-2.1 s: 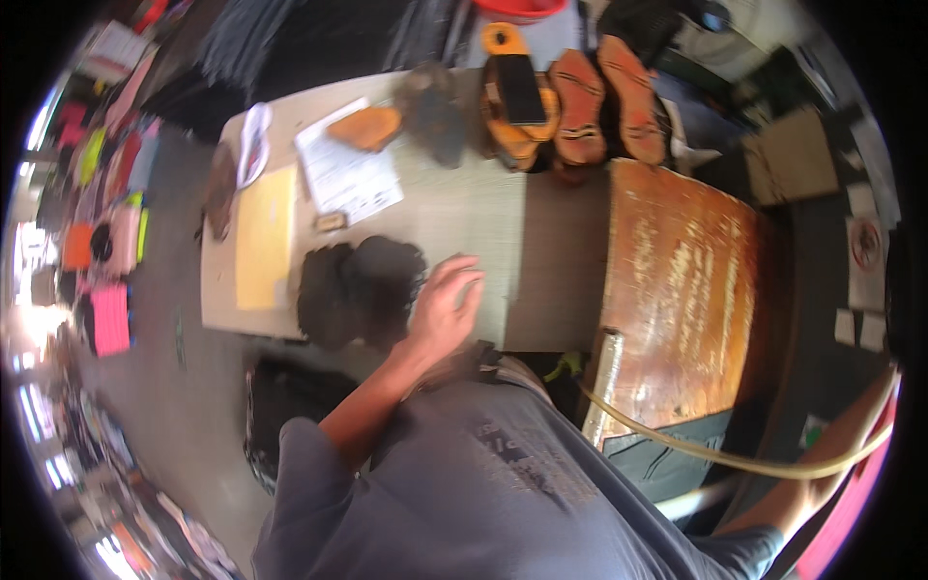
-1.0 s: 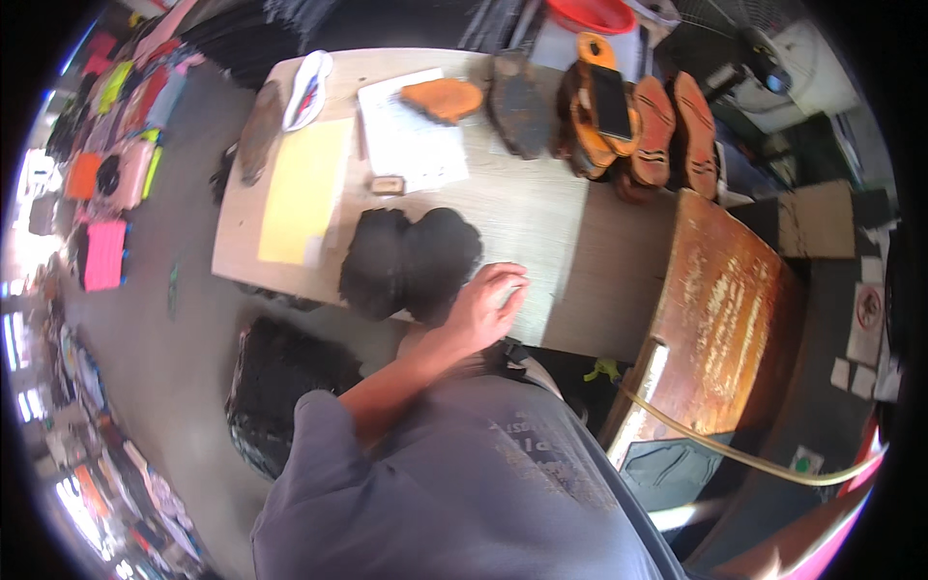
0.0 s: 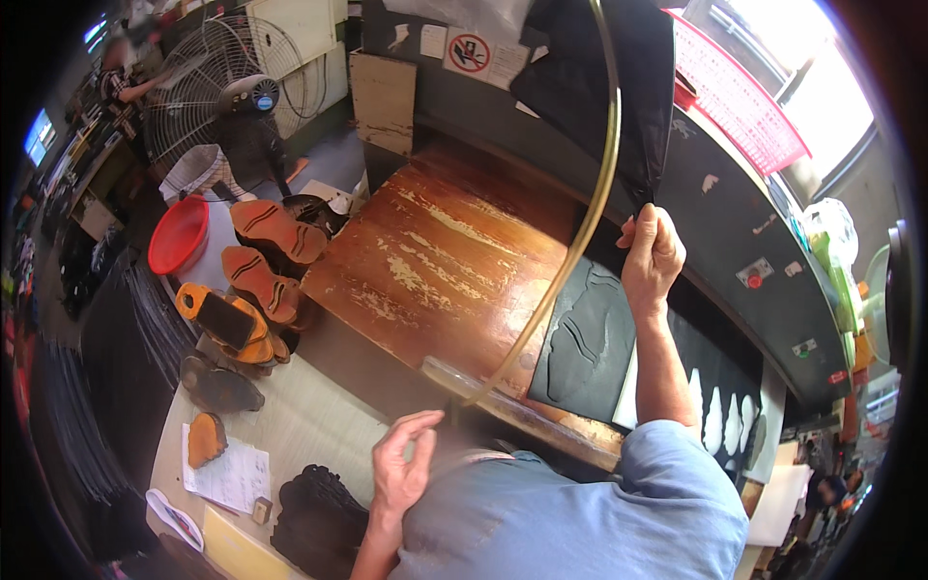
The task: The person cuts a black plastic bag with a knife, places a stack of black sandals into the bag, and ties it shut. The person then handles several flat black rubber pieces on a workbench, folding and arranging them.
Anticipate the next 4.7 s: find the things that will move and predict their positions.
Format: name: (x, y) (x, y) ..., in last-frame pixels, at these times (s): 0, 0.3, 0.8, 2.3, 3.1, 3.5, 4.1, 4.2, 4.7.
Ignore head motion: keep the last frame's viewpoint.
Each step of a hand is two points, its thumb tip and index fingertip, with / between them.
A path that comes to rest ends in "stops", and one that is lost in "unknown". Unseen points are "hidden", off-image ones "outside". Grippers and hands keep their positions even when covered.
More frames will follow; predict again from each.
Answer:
black plastic bag: (609, 87) (585, 148) (480, 360) (412, 507) (338, 494) (316, 511) (384, 504) (390, 498) (403, 509)
left hand: (428, 434)/(433, 420) (500, 412)/(505, 390) (474, 422)/(479, 420) (341, 504)/(340, 496) (235, 522)/(237, 509) (334, 522)/(334, 515) (364, 477)/(358, 462) (350, 469)/(349, 462) (374, 466)/(366, 457)
right hand: (646, 202)/(629, 225) (587, 298)/(600, 318) (528, 426)/(533, 415) (446, 475)/(439, 471) (465, 433)/(471, 417) (353, 516)/(347, 487) (408, 487)/(401, 480) (423, 471)/(418, 460) (411, 486)/(410, 466)

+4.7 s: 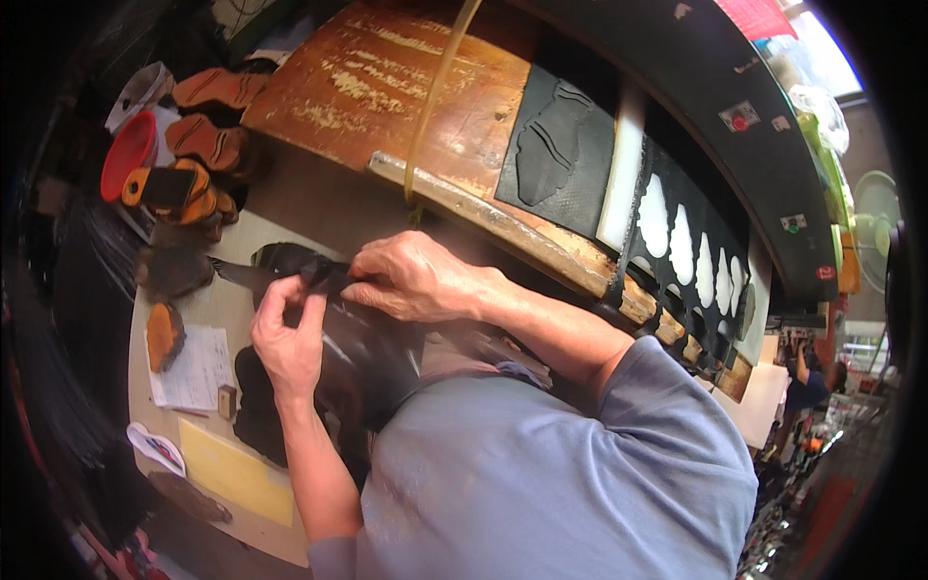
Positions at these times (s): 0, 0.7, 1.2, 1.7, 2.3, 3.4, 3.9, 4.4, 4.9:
black plastic bag: (355, 341) (343, 307) (318, 298) (264, 316) (291, 347) (315, 408) (325, 451) (309, 449) (263, 434)
left hand: (318, 290)/(308, 279) (329, 303)/(343, 293) (212, 394)/(219, 372) (254, 347)/(224, 318) (246, 418)/(235, 403) (295, 500)/(269, 463) (262, 501)/(248, 480) (252, 487)/(240, 460) (250, 483)/(250, 457)
right hand: (359, 302)/(359, 280) (353, 316)/(369, 300) (404, 162)/(396, 160) (294, 356)/(283, 326) (334, 318)/(316, 300) (364, 277)/(334, 266) (398, 378)/(372, 363) (374, 395)/(305, 353) (279, 411)/(284, 410)

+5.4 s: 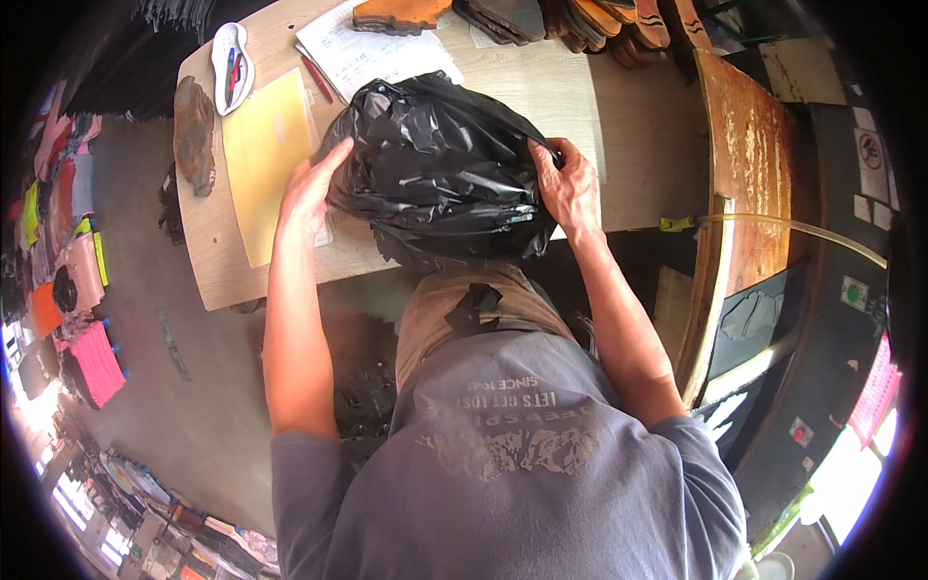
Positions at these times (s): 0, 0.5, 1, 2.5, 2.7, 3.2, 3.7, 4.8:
black plastic bag: (442, 171) (450, 182) (442, 189) (442, 194) (445, 195) (428, 188) (448, 197) (447, 198)
left hand: (346, 143)/(346, 150) (353, 199)/(363, 204) (331, 232)/(356, 216) (337, 147)/(336, 144) (356, 188)/(349, 180) (389, 270)/(393, 286) (427, 301)/(420, 305) (358, 219)/(360, 214)
right hand: (528, 143)/(540, 148) (531, 212)/(542, 193) (516, 269)/(514, 265) (508, 119)/(506, 134) (511, 123)/(510, 137) (497, 261)/(508, 226) (519, 260)/(518, 254) (527, 193)/(529, 198)

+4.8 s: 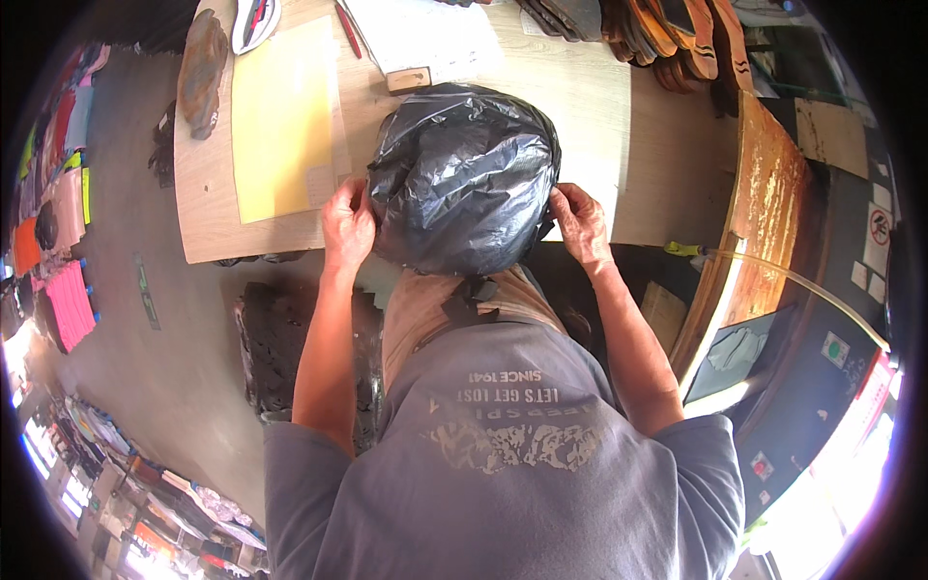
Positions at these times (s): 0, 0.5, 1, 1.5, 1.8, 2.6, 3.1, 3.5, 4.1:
left hand: (366, 186)/(369, 181) (354, 149)/(356, 146) (366, 110)/(381, 113) (382, 130)/(376, 130) (387, 117)/(385, 111) (455, 74)/(448, 73) (381, 197)/(374, 202) (392, 226)/(384, 230) (402, 213)/(393, 214)
right hand: (548, 191)/(546, 195) (568, 173)/(555, 182) (568, 172)/(556, 183) (551, 172)/(542, 180) (551, 170)/(542, 178) (557, 180)/(546, 189) (526, 210)/(551, 184) (508, 202)/(528, 181) (541, 180)/(547, 181)

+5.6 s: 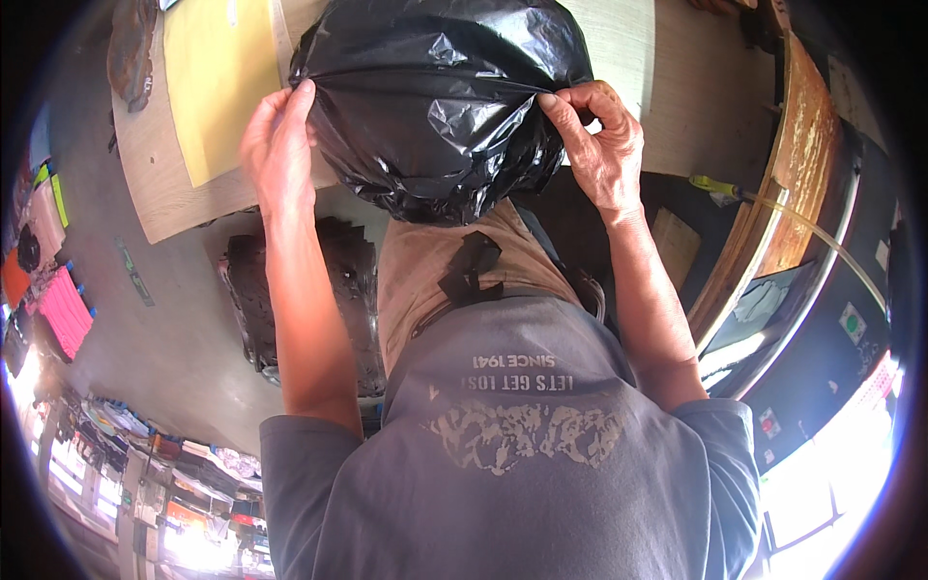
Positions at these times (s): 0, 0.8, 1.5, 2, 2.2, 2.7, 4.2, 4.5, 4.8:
black plastic bag: (442, 101) (431, 99) (442, 106) (446, 95) (463, 102) stops
left hand: (307, 84)/(306, 91) (408, 198)/(420, 222) (470, 229)/(465, 216) (308, 138)/(304, 123) (344, 115)/(339, 104) (358, 91)/(349, 79) (356, 115)/(346, 105) (355, 122)/(355, 127) (333, 124)/(337, 134)
right hand: (541, 102)/(556, 101) (543, 73)/(560, 48) outside/(540, 2) (570, 40)/(578, 42) (610, 55)/(609, 61) (604, 41)/(608, 41) (576, 49)/(577, 34) (592, 57)/(596, 61) (613, 58)/(601, 72)

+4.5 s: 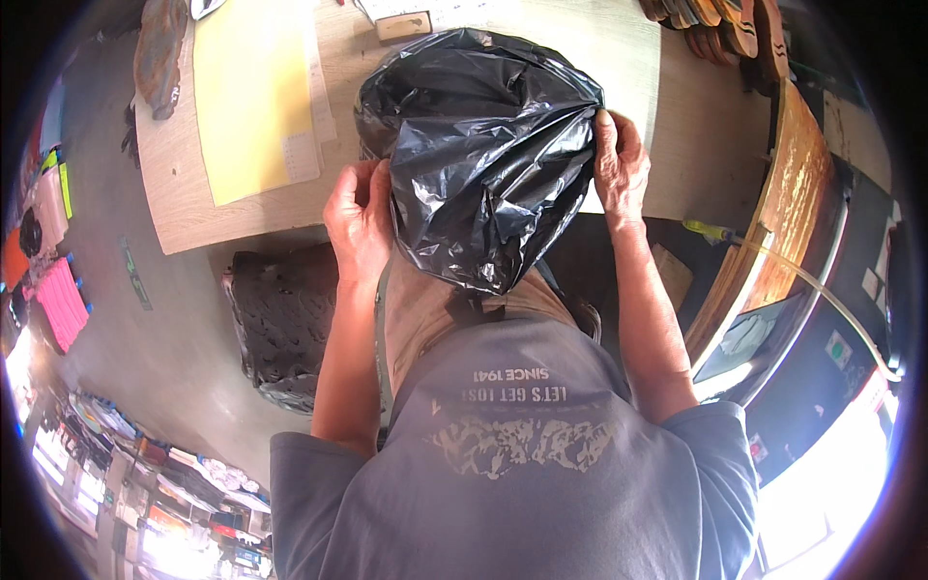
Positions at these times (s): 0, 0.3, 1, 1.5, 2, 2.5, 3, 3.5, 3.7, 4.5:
left hand: (383, 165)/(382, 169) (360, 163)/(363, 173) (357, 175)/(356, 181) (348, 137)/(343, 147) (378, 79)/(377, 81) (380, 94)/(374, 91) (382, 80)/(374, 87) (369, 106)/(364, 125) (369, 104)/(360, 117) (356, 112)/(366, 129)
right hand: (600, 113)/(603, 114) (619, 112)/(606, 123) (580, 129)/(571, 146) (570, 154)/(559, 158) (582, 96)/(577, 109) (579, 112)/(575, 120) (589, 109)/(580, 125) (580, 150)/(570, 157) (576, 145)/(565, 142) (576, 139)/(567, 147)

